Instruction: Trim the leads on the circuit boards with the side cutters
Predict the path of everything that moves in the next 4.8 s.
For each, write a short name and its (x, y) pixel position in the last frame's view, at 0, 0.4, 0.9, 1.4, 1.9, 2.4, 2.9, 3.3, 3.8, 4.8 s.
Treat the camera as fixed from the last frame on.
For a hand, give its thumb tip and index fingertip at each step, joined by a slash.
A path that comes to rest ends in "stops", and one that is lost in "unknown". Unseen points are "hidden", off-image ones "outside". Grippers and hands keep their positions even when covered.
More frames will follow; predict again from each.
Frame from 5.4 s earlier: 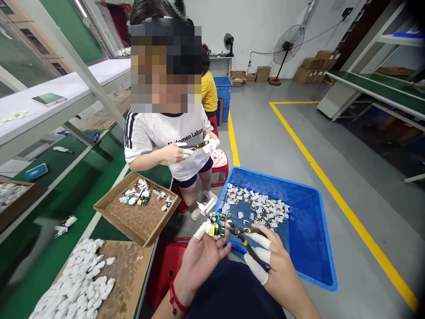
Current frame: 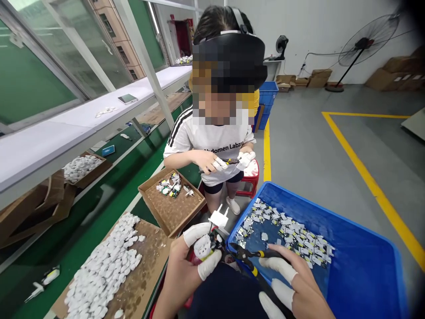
black and yellow side cutters: hidden (254, 261) (264, 276) (266, 298) (274, 308) (270, 299) (314, 272) (304, 271) (261, 279) (259, 288)
circuit board with white plug: (214, 236) (220, 244) (226, 258) (236, 280) (240, 295) (232, 269) (176, 232) (183, 232) (220, 255) (224, 268)
left hand: (218, 251)/(214, 232) (226, 258)/(224, 238) (230, 277)/(229, 255) (239, 305)/(235, 277) (236, 307)/(235, 285) (227, 271)/(230, 261) (167, 235)/(173, 221) (175, 233)/(184, 220) (212, 273)/(213, 250) (218, 293)/(218, 261)

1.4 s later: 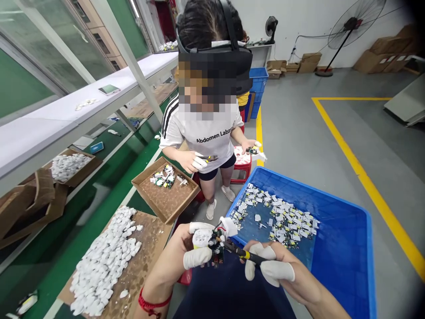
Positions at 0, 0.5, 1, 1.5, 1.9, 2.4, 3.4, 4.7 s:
black and yellow side cutters: (244, 253) (250, 260) (249, 255) (293, 237) (285, 236) (244, 243) (240, 248) (241, 243)
circuit board with white plug: (216, 241) (220, 251) (215, 234) (168, 215) (174, 214) (206, 225) (208, 234) (207, 236)
left hand: (217, 257)/(217, 240) (214, 258)/(218, 246) (209, 235)/(214, 229) (160, 218)/(165, 205) (167, 216)/(175, 204) (197, 239)/(200, 223) (201, 253)/(203, 230) (196, 250)/(201, 231)
right hand: (262, 269)/(277, 294) (269, 275)/(283, 298) (263, 275)/(275, 298) (291, 251)/(296, 265) (279, 254)/(276, 251) (247, 263)/(242, 259) (247, 270)/(256, 287) (253, 267)/(253, 271)

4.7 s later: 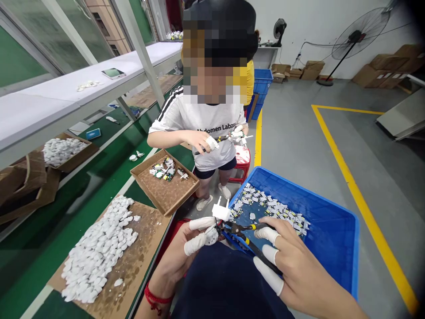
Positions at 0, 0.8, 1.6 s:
black and yellow side cutters: (248, 235) (243, 234) (287, 230)
circuit board with white plug: (218, 225) (214, 219) (213, 214)
left hand: (209, 237)/(211, 221) (212, 237)/(210, 214) (205, 220)/(212, 213)
right hand: (261, 257)/(259, 261) (254, 251)/(266, 271) (285, 247)/(287, 260)

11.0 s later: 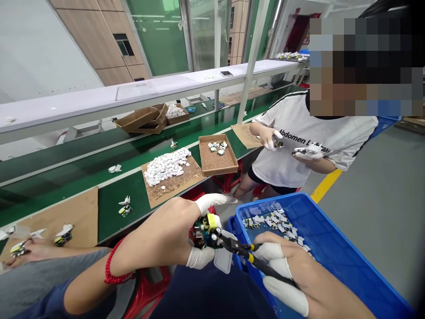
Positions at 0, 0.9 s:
black and yellow side cutters: (250, 253) (299, 221)
circuit board with white plug: (209, 236) (209, 220)
left hand: (206, 243)/(232, 205) (200, 232)/(205, 188)
right hand: (267, 276)/(259, 285) (292, 237)/(287, 235)

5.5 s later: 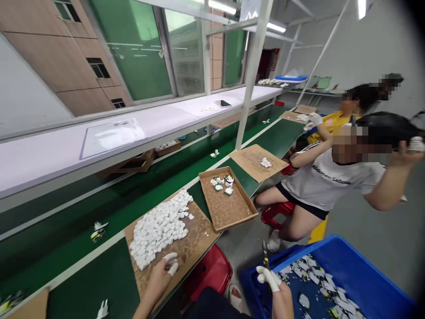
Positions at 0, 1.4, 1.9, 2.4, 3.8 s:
black and yellow side cutters: (266, 261) hidden (298, 257) (253, 266) (289, 309)
circuit board with white plug: (228, 191) (243, 192) (250, 203) (228, 247) outside
left hand: (181, 261)/(178, 255) (246, 199)/(240, 197) (235, 228)/(238, 213) (217, 276)/(222, 233) outside/(253, 287)

